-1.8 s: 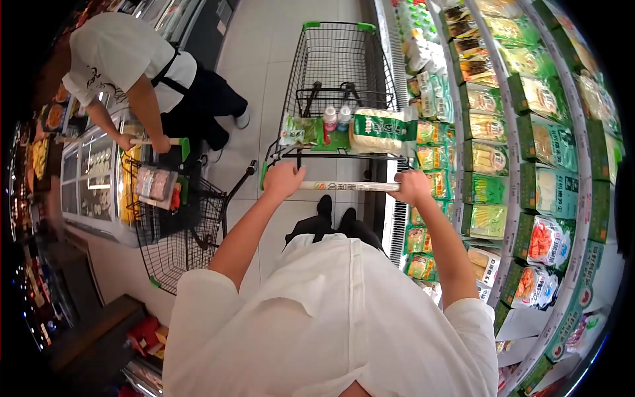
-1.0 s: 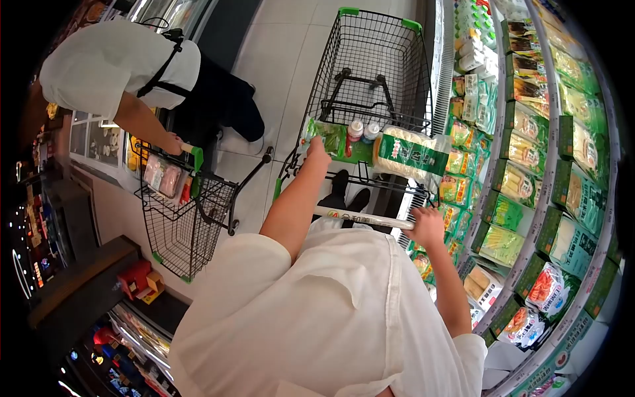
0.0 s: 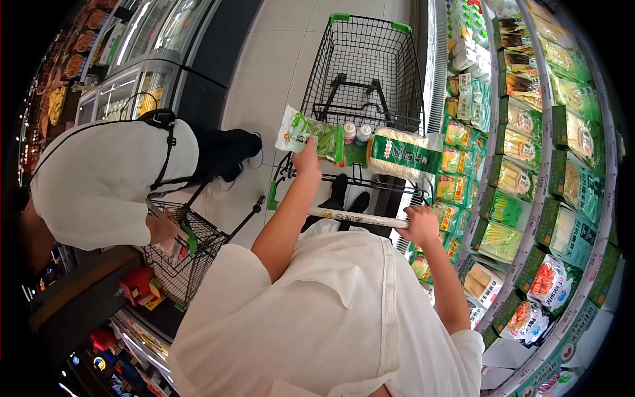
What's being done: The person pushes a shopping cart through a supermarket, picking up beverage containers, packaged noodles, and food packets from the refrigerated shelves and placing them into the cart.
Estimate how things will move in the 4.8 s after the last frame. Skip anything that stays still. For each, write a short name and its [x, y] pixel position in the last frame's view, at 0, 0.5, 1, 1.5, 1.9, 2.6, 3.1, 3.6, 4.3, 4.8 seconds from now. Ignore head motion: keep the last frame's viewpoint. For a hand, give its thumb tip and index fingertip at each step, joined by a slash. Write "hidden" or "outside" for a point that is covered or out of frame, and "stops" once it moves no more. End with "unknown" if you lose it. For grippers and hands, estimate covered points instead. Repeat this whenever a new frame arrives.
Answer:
black wire shopping cart with green trim: [360, 113] [388, 124] stops
green vegetable packet: [312, 137] [408, 210] [431, 317] [411, 384] outside outside outside outside stops
red and clear packet of garlic cloves: hidden [371, 248] [384, 296] [380, 355] [373, 389] outside outside outside stops
left hand: [313, 137]/[309, 138] [397, 210]/[400, 191] [432, 305]/[447, 289] [414, 378]/[415, 370] outside outside outside outside outside outside
right hand: [398, 228]/[406, 213] [411, 244]/[402, 200] [414, 313]/[416, 296] [395, 379]/[405, 371] outside outside outside outside outside outside

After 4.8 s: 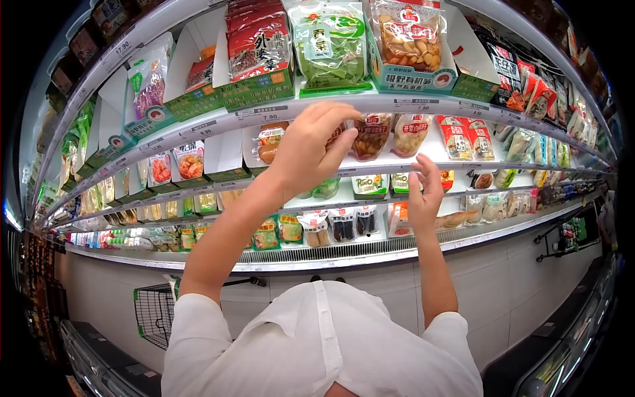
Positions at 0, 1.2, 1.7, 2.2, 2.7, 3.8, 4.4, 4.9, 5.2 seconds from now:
black wire shopping cart with green trim: [159, 314] [159, 314] [159, 314] [159, 314] [159, 314] [167, 327] stops
red-topped pouch of brown pickled garlic: [370, 135] [375, 137] [322, 216] [214, 313] [144, 362] [169, 359] [173, 361] [150, 368] [133, 371]
red-topped pouch of pale pickled garlic: [410, 134] [416, 138] [366, 218] [229, 300] [143, 362] [167, 353] [170, 352] [137, 356] [137, 356]
left hand: [354, 135]/[357, 114] [373, 137]/[370, 130] [312, 211]/[318, 203] [213, 300]/[216, 287] [162, 363]/[164, 360] [189, 356]/[193, 357] [189, 360]/[199, 357] [178, 372]/[189, 373] [169, 377]/[179, 380]
right hand: [413, 173]/[417, 157] [430, 128]/[423, 131] [378, 197]/[368, 195] [228, 275]/[227, 279] [149, 344]/[147, 337] [187, 295]/[185, 290] [192, 297]/[189, 293] stops

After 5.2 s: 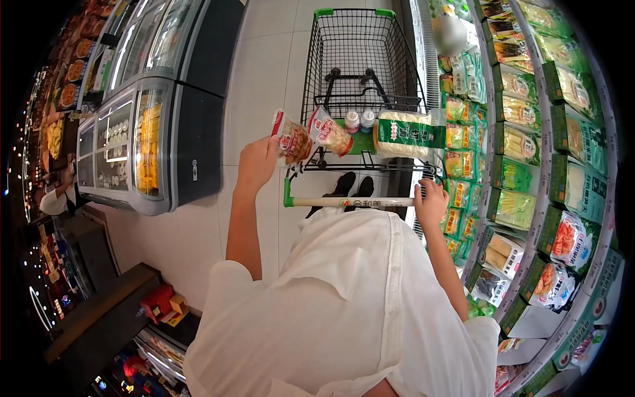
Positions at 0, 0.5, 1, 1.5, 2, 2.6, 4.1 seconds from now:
black wire shopping cart with green trim: [359, 97] [360, 98] [359, 97] [351, 78] [347, 34] outside outside
red-topped pouch of brown pickled garlic: [292, 138] [314, 127] [324, 117] stops
left hand: [276, 136]/[274, 149] [292, 123]/[298, 132] [318, 157]/[313, 162] [324, 155]/[314, 164] [315, 88]/[304, 100] [305, 12]/[294, 23] outside
right hand: [418, 186]/[421, 183] [418, 186]/[421, 183] [410, 205]/[416, 197] [404, 180]/[413, 175] [396, 117]/[404, 111] [373, 30]/[390, 33] outside

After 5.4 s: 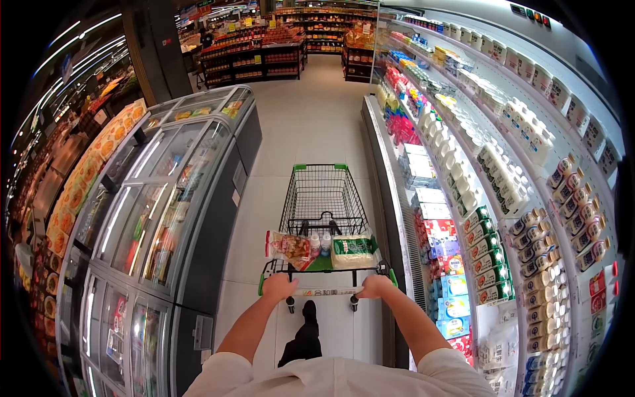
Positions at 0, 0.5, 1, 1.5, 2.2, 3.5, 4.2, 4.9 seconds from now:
black wire shopping cart with green trim: [323, 224] [312, 162] [311, 124] [305, 98] [302, 79] [296, 60] [302, 55] [309, 55]
left hand: [296, 281]/[286, 287] [289, 205]/[281, 213] [289, 154]/[281, 162] [288, 126]/[282, 125] [288, 98]/[283, 99] [284, 72]/[281, 72] [284, 67]/[282, 64] [284, 63]/[286, 61]
right hand: [358, 297]/[368, 292] [341, 221]/[351, 220] [332, 164]/[339, 165] [324, 127]/[330, 129] [316, 98]/[322, 101] [304, 72]/[309, 74] [301, 64]/[305, 66] [296, 62]/[300, 65]

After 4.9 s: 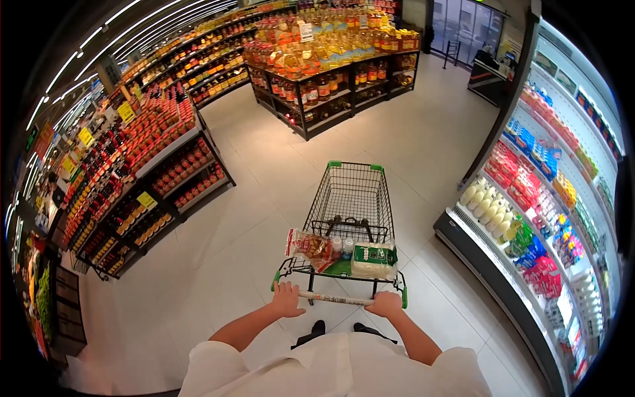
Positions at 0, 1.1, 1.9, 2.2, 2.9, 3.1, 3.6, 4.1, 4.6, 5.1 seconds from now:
black wire shopping cart with green trim: [346, 226] [433, 279] [473, 302] [486, 307] [504, 322] [508, 323] [515, 326] [519, 326] [528, 329] [528, 329]
small blue and white drink bottle: [347, 248] [347, 248] [347, 248] [347, 248] [347, 248] [347, 248] [347, 248] [526, 314] [538, 304] [555, 275]
small pink and white drink bottle: [336, 247] [336, 247] [336, 247] [336, 247] [336, 247] [336, 247] [336, 247] [336, 247] [336, 247] [428, 278]
left hand: [304, 312]/[294, 288] [355, 272]/[367, 251] [438, 253]/[453, 239] [462, 251]/[477, 241] [499, 256]/[512, 252] [507, 258]/[519, 255] [519, 266]/[528, 264] [523, 265]/[532, 267] [543, 274]/[546, 274] [554, 276]/[555, 277]
right hand: [366, 308]/[379, 305] [372, 326]/[376, 333] [431, 299]/[429, 308] [450, 292]/[447, 301] [487, 290]/[484, 297] [494, 291]/[492, 299] [530, 310]/[531, 316] [527, 314]/[528, 319] [539, 306]/[539, 311] [557, 275]/[556, 277]

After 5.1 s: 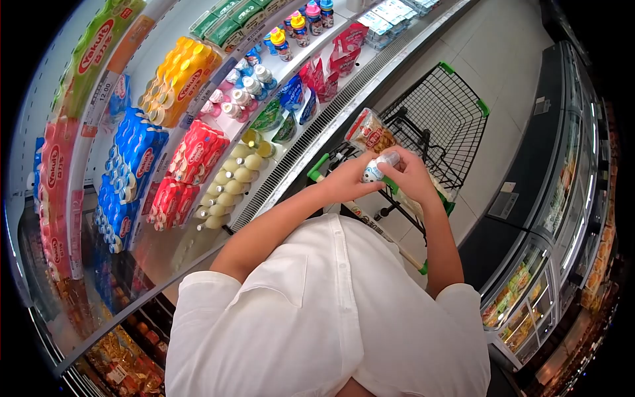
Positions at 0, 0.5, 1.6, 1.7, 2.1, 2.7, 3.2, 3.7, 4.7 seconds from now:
small blue and white drink bottle: [378, 168] [377, 162] [392, 185] [405, 186] [410, 195] [433, 195] [368, 137] [365, 132] [379, 134]
small pink and white drink bottle: [398, 155] [409, 154] [419, 145] [419, 145] [417, 143] [412, 114] [278, 101] [208, 124] [213, 120]
left hand: [383, 188]/[382, 161] [378, 180]/[373, 156] [384, 168]/[385, 146] [383, 163]/[383, 145] [375, 150]/[376, 141] [389, 133]/[386, 112] [297, 112]/[286, 102] [220, 121]/[214, 120] [223, 125]/[222, 117]
right hand: [381, 165]/[382, 159] [414, 145]/[417, 149] [425, 150]/[425, 148] [436, 149]/[436, 149] [414, 137]/[426, 144] [418, 117]/[425, 116] [288, 105]/[293, 92] [280, 98]/[282, 92] [306, 89]/[308, 88]

